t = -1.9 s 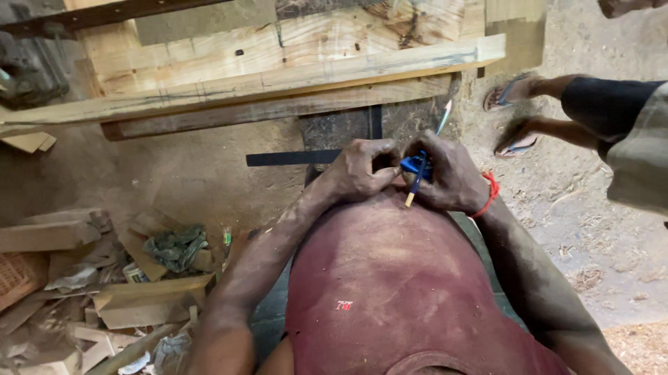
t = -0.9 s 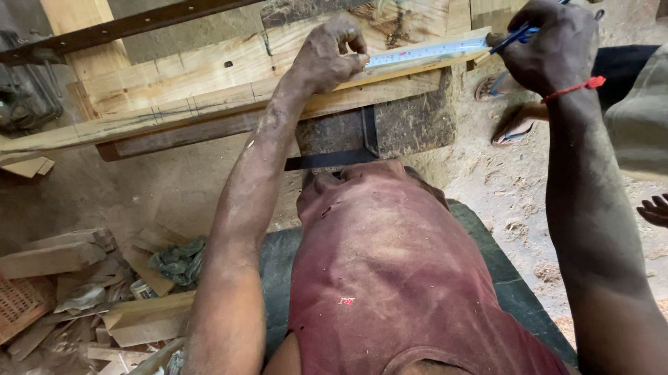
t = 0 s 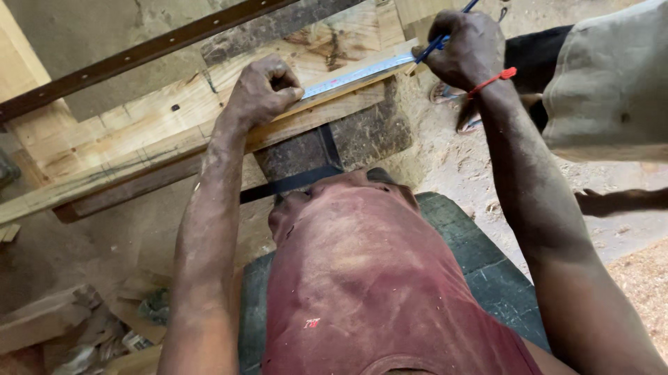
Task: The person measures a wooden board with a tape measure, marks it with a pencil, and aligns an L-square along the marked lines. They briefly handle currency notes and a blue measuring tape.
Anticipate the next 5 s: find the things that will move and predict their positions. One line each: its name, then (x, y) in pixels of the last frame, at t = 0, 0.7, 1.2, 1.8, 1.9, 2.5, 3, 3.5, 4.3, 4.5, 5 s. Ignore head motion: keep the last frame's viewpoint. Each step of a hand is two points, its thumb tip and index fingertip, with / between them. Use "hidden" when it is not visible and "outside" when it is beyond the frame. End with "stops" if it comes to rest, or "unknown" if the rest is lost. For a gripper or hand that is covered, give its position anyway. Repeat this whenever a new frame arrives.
blue tape measure: (440, 43) (436, 42) (437, 42) (436, 51) (439, 50) (454, 43) (449, 49) (448, 50) (445, 56) (443, 57) (439, 56)
dark blue pencil: (449, 29) (449, 26) (446, 29) (444, 38) (448, 37) (457, 38) (457, 38) (458, 38) (457, 41) (455, 42) (450, 40)
left hand: (300, 92)/(293, 90) (300, 95)/(295, 93) (306, 93)/(297, 90) (300, 97)/(296, 95) (298, 98)/(295, 96) (293, 103)/(288, 101) (292, 108)/(287, 104) (291, 110)/(285, 106) (291, 115)/(287, 108) (288, 115)/(286, 110) (294, 111)/(288, 109)
right hand: (416, 48)/(438, 38) (416, 51)/(436, 45) (414, 52)/(434, 46) (415, 53)/(434, 48) (415, 53)/(437, 47) (428, 55)/(446, 40) (427, 54)/(440, 42) (423, 60)/(440, 50) (420, 62)/(437, 50) (418, 65)/(439, 55) (417, 64)/(444, 57)

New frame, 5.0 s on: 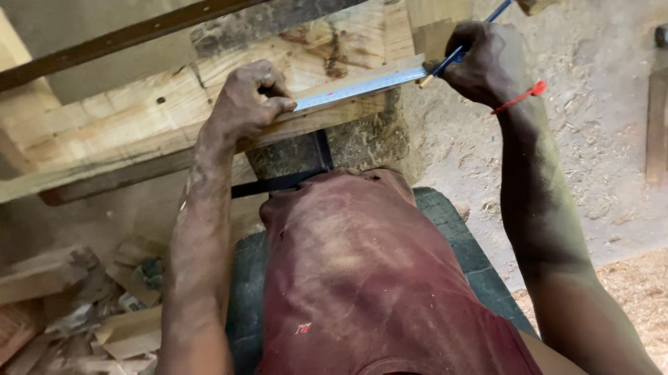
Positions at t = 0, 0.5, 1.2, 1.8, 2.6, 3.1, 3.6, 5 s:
dark blue pencil: (467, 43) (466, 40) (471, 35) (465, 41) (480, 36) (478, 38) (474, 39) (479, 46)

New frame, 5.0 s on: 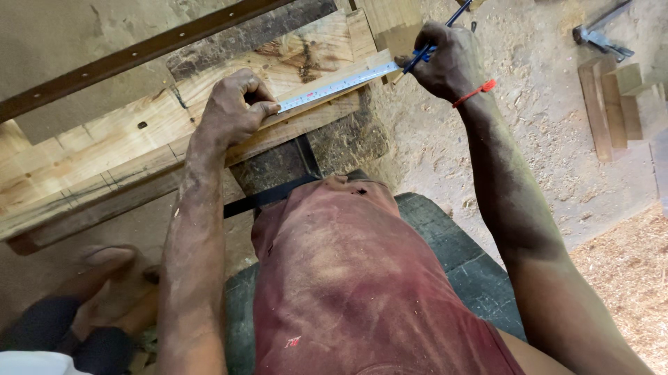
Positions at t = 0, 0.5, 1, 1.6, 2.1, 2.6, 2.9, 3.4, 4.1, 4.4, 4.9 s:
blue tape measure: (422, 55) (422, 52) (421, 51) (419, 57) (411, 79) (398, 121) (381, 135) (368, 131) (363, 131) (362, 126) (360, 140)
dark blue pencil: (434, 39) (430, 39) (430, 38) (428, 46) (423, 65) (407, 113) (394, 127) (391, 119) (388, 118) (386, 115) (405, 140)
left hand: (276, 108)/(270, 107) (279, 106)/(271, 105) (278, 105)/(272, 105) (279, 101)/(273, 101) (284, 100)/(277, 99) (280, 77)/(273, 81) (289, 82)/(287, 82) (357, 140)/(338, 104) (295, 195)/(282, 176) (287, 205)/(277, 188) (268, 217)/(252, 194)
right hand: (398, 57)/(421, 51) (398, 57)/(423, 45) (400, 55)/(425, 46) (395, 61)/(417, 54) (386, 76)/(407, 73) (383, 115)/(395, 115) (372, 129)/(386, 125) (361, 127)/(381, 114) (358, 127)/(380, 115) (358, 123)/(378, 113) (372, 139)/(399, 132)

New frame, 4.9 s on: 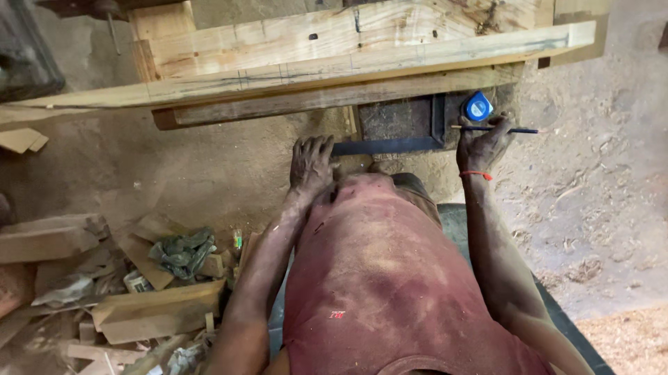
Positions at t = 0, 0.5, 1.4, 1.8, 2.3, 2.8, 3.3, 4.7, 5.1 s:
dark blue pencil: (497, 129) (465, 166) (463, 173) (455, 163) (430, 163) (374, 102) (517, 59) (571, 89) (481, 134)
left hand: (337, 164)/(331, 137) (330, 161)/(332, 141) (328, 163)/(326, 133) (327, 159)/(330, 134) (329, 144)/(323, 120) (320, 99)/(303, 51) (321, 99)/(308, 48) (310, 98)/(282, 57) (324, 114)/(305, 86)
right hand: (462, 119)/(493, 120) (439, 154)/(462, 156) (443, 158)/(459, 164) (434, 151)/(450, 150) (408, 150)/(422, 145) (347, 102)/(369, 66) (480, 57)/(521, 24) (553, 72)/(560, 68) (459, 129)/(465, 125)

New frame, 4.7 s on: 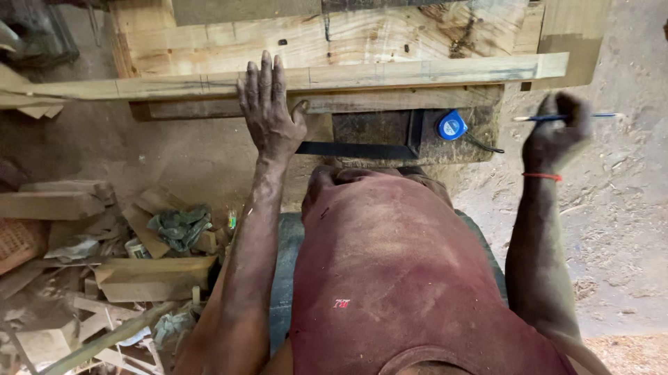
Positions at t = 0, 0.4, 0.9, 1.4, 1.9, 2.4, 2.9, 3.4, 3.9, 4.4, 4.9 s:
dark blue pencil: (568, 117) (472, 152) (464, 145) (474, 144) (523, 130) (547, 123) (561, 112) (474, 112) (452, 112) (445, 125) (416, 124)
left hand: (302, 100)/(274, 58) (315, 118)/(294, 90) (338, 156)/(332, 137) (336, 156)/(333, 143) (335, 157)/(331, 144) (327, 160)/(324, 149) (312, 169)/(311, 158) (271, 133)/(236, 103) (242, 116)/(201, 72) (220, 105)/(165, 71) (242, 118)/(197, 84)
right hand: (552, 97)/(560, 93) (451, 145)/(457, 142) (445, 143)/(449, 136) (456, 135)/(459, 132) (503, 113)/(511, 112) (533, 102)/(537, 106) (555, 92)/(563, 91) (454, 96)/(461, 87) (432, 104)/(439, 89) (431, 109)/(435, 98) (404, 109)/(408, 104)

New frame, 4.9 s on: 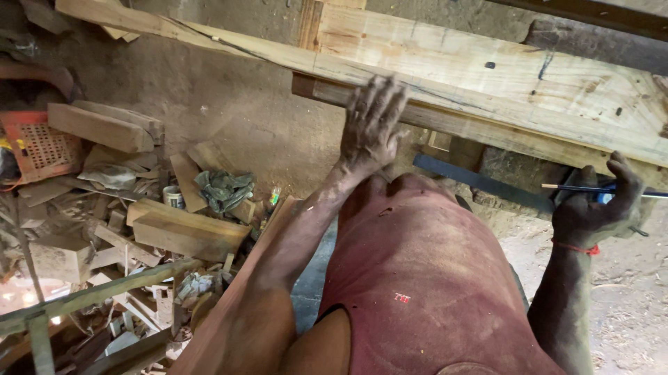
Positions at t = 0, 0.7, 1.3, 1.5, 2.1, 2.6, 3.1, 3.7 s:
blue tape measure: (605, 194) (605, 194) (605, 194) (634, 190) (568, 205) (461, 177) (498, 163) (544, 143)
dark blue pencil: (605, 191) (538, 205) (649, 216) (638, 206) (598, 222) (489, 175) (518, 167) (572, 146)
left hand: (407, 128)/(401, 88) (416, 164)/(415, 153) (415, 164)/(417, 157) (416, 167)/(417, 154) (438, 173)/(444, 156) (439, 182)/(436, 167) (403, 139)/(404, 147) (339, 81)/(337, 81)
right hand: (591, 171)/(605, 169) (517, 195)/(525, 190) (620, 194)/(655, 195) (611, 184)/(641, 188) (550, 211)/(575, 205) (443, 199)/(457, 166) (484, 163)/(499, 160) (521, 146)/(543, 154)

